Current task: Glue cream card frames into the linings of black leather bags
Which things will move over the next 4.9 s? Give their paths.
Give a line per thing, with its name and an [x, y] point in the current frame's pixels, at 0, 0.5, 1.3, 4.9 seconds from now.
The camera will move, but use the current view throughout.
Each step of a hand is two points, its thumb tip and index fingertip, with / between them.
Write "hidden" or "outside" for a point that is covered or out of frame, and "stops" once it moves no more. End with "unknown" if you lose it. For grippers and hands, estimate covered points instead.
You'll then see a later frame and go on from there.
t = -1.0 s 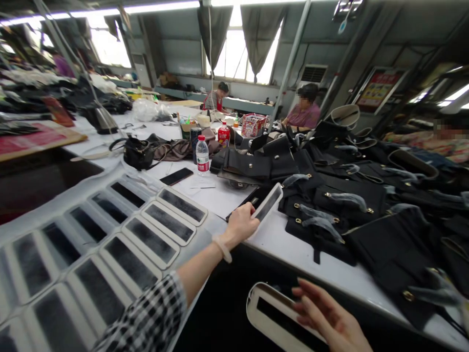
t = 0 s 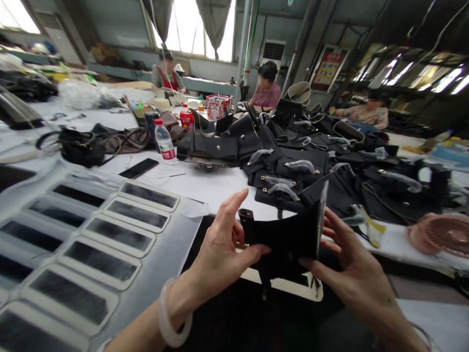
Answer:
black lining with cream card frame: [292, 238] [284, 237] [271, 250] hidden
black leather bag with cream interior: [278, 293] [278, 293] [263, 276] [255, 271]
left hand: [259, 245]/[246, 195] [249, 238]/[246, 225] [235, 254]/[234, 239] [243, 268]/[247, 267]
right hand: [305, 253]/[325, 209] [290, 251]/[309, 213] [287, 259]/[281, 232] unknown

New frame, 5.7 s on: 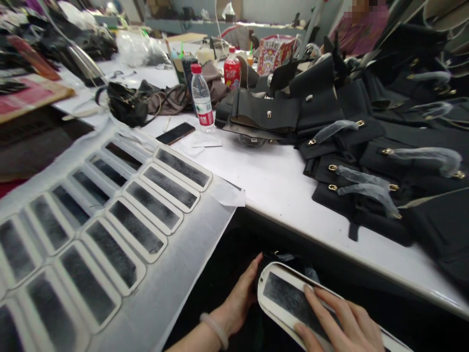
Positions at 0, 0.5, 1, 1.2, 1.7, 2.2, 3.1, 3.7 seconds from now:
black lining with cream card frame: hidden [317, 319] [329, 324] [336, 327] [333, 327] [331, 328] [332, 328] [335, 329]
black leather bag with cream interior: [308, 318] [315, 324] [324, 328] [326, 330] [325, 328] [325, 330] [328, 330] [334, 337]
left hand: [252, 261]/[262, 255] [256, 261]/[269, 254] [257, 263]/[268, 254] [258, 262]/[269, 255] [259, 265]/[268, 255] [264, 268]/[269, 256] [271, 279]/[272, 258] [271, 277]/[273, 257]

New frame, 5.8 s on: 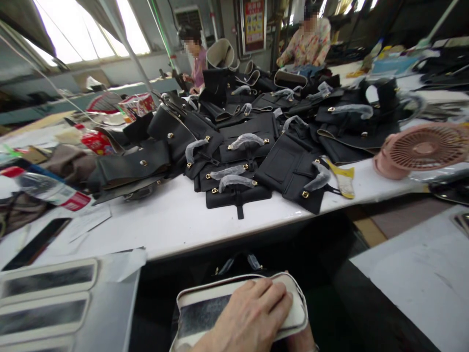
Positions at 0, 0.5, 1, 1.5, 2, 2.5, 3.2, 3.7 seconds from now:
black lining with cream card frame: [234, 311] [233, 311] [232, 314] [229, 312] [229, 310] [229, 311] [217, 309] [225, 312]
black leather bag with cream interior: [238, 311] [237, 313] [235, 317] [234, 316] [235, 315] [234, 316] [227, 311] [226, 303]
left hand: [290, 329]/[294, 303] [286, 337]/[293, 304] [281, 331]/[293, 311] [281, 328]/[296, 309] [283, 330]/[296, 310] [280, 327]/[293, 314] [242, 308]/[269, 285] [176, 300]/[181, 277]

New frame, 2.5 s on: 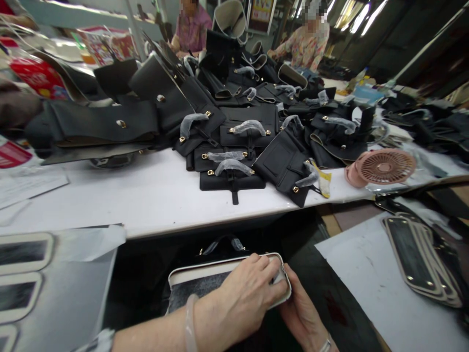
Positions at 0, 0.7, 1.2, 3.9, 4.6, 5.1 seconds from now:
black leather bag with cream interior: [227, 291] [224, 288] [220, 281] [227, 278] [227, 292] [230, 278]
left hand: [273, 298]/[285, 287] [246, 284]/[272, 264] [168, 280]/[170, 257] [261, 281]/[260, 266] [195, 252]/[206, 245] [204, 263]/[207, 252]
right hand: [284, 266]/[272, 260] [277, 267]/[265, 258] [272, 263]/[269, 253] [233, 231]/[237, 240] [220, 233]/[231, 254] [218, 237]/[229, 253]

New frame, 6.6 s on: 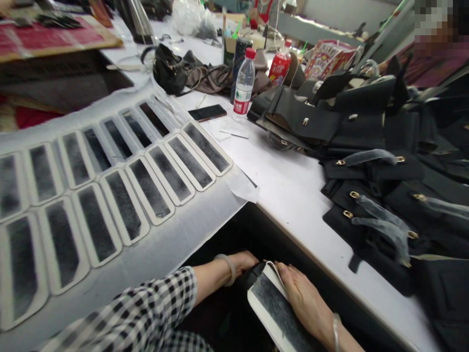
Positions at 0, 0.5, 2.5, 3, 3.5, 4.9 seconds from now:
black lining with cream card frame: [280, 313] [286, 320] [305, 337] [305, 338] [305, 337] [315, 342]
black leather bag with cream interior: [276, 305] [282, 312] [300, 344] [305, 342] outside outside
right hand: [278, 264]/[264, 271] [276, 271]/[262, 257] unknown

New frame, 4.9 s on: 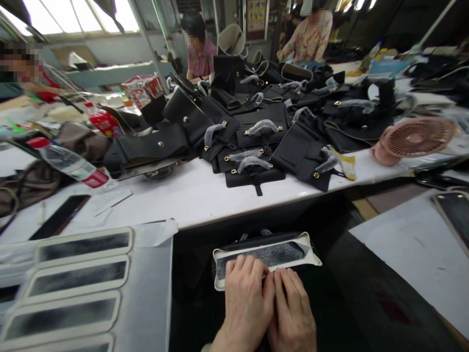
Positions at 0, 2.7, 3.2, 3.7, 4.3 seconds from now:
black lining with cream card frame: [264, 258] [252, 264] [249, 264] [261, 261] [269, 262]
black leather bag with cream interior: [264, 274] [255, 266] [247, 268] [260, 265] [268, 273]
left hand: [266, 271]/[268, 282] [212, 265]/[223, 255] unknown
right hand: [272, 299]/[278, 275] [216, 271]/[220, 269] [213, 273]/[221, 274] [222, 267]/[220, 269] [248, 256]/[247, 256]

